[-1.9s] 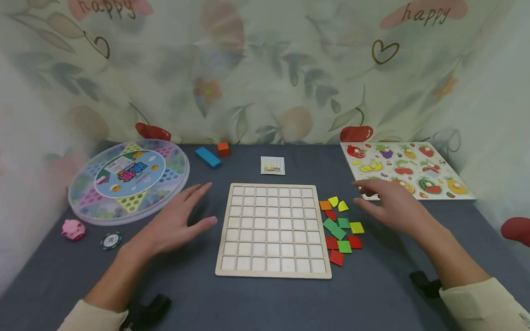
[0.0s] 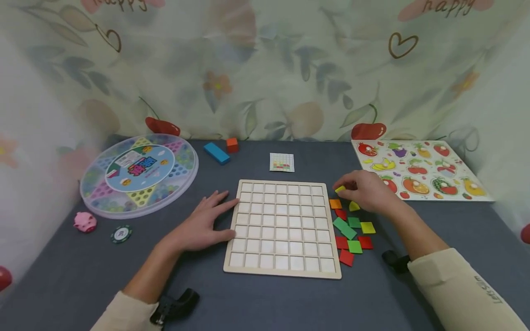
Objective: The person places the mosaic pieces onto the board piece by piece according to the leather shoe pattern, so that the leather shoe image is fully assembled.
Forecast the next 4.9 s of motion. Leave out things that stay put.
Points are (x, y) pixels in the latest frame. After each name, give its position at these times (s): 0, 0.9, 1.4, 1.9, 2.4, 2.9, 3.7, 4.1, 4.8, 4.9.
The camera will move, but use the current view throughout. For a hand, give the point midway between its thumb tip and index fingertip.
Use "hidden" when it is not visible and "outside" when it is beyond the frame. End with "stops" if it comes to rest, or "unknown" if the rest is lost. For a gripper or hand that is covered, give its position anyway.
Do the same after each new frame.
yellow quarter-circle mosaic tile: (340, 189) (282, 198) (258, 216) (255, 221) stops
right hand: (332, 192) (282, 197) (258, 212) (256, 218) (256, 218) (256, 218) (309, 202) (335, 202) (350, 205) (349, 204)

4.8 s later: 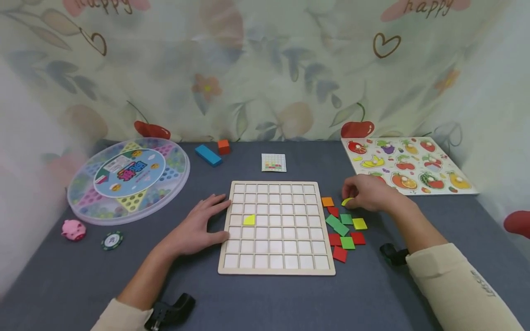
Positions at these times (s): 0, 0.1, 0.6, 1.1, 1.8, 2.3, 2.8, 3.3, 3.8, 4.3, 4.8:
yellow quarter-circle mosaic tile: (347, 201) (347, 201) (326, 194) (295, 207) (274, 221) stops
right hand: (341, 202) (341, 201) (320, 195) (290, 203) (272, 216) (272, 217) (278, 212) (306, 199) (322, 199) (335, 204) (352, 216)

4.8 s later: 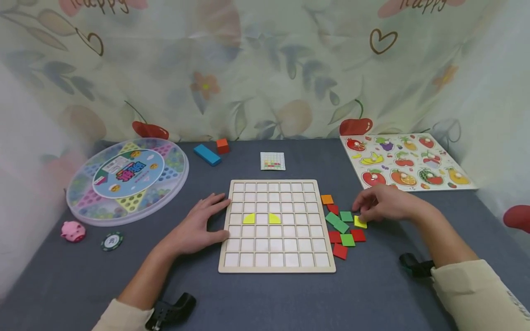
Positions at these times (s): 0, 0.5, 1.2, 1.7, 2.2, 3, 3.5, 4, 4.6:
yellow square mosaic tile: (360, 222) (359, 220) (313, 200) (276, 221) (262, 231) stops
right hand: (352, 213) (353, 217) (308, 198) (277, 214) (261, 224) (261, 225) (292, 205) (319, 196) (322, 197)

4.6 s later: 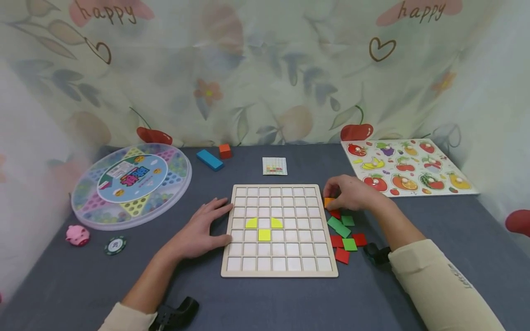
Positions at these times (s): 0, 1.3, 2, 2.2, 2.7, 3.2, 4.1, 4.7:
orange square mosaic tile: (329, 202) (264, 219) (250, 235) stops
right hand: (324, 201) (262, 214) (249, 230) (249, 230) (260, 220) (294, 211) (329, 221) (328, 218)

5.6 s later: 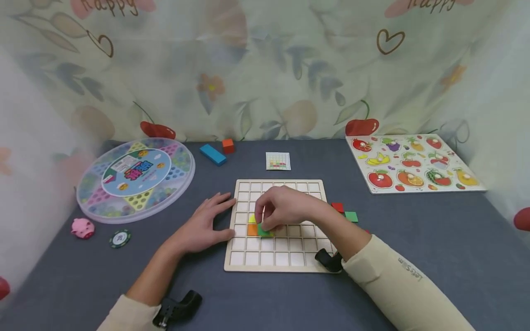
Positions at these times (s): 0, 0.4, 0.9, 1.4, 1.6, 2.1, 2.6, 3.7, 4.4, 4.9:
green square mosaic tile: (264, 231) (252, 242) stops
red square mosaic tile: (341, 238) (341, 238) (341, 238) (341, 238) (341, 238) (341, 238) (339, 237) (283, 233) (267, 243) (266, 244)
right hand: (263, 224) (251, 236) (251, 238) (276, 230) (292, 227) (326, 228) (335, 235) (282, 227) (264, 239) (264, 238)

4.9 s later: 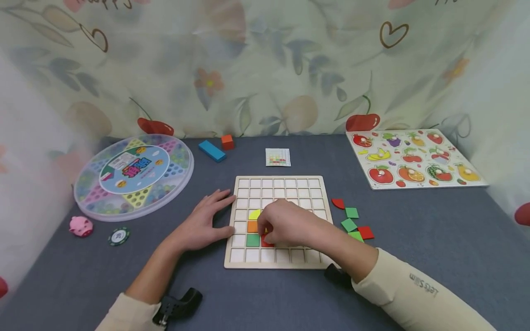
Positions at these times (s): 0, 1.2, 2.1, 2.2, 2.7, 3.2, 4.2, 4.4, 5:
red square mosaic tile: (348, 250) (348, 250) (347, 252) (347, 252) (337, 238) (301, 232) (282, 241) stops
right hand: (264, 236) (325, 238) (344, 250) (345, 249) (333, 234) (298, 226) (280, 235) (281, 233) (309, 226)

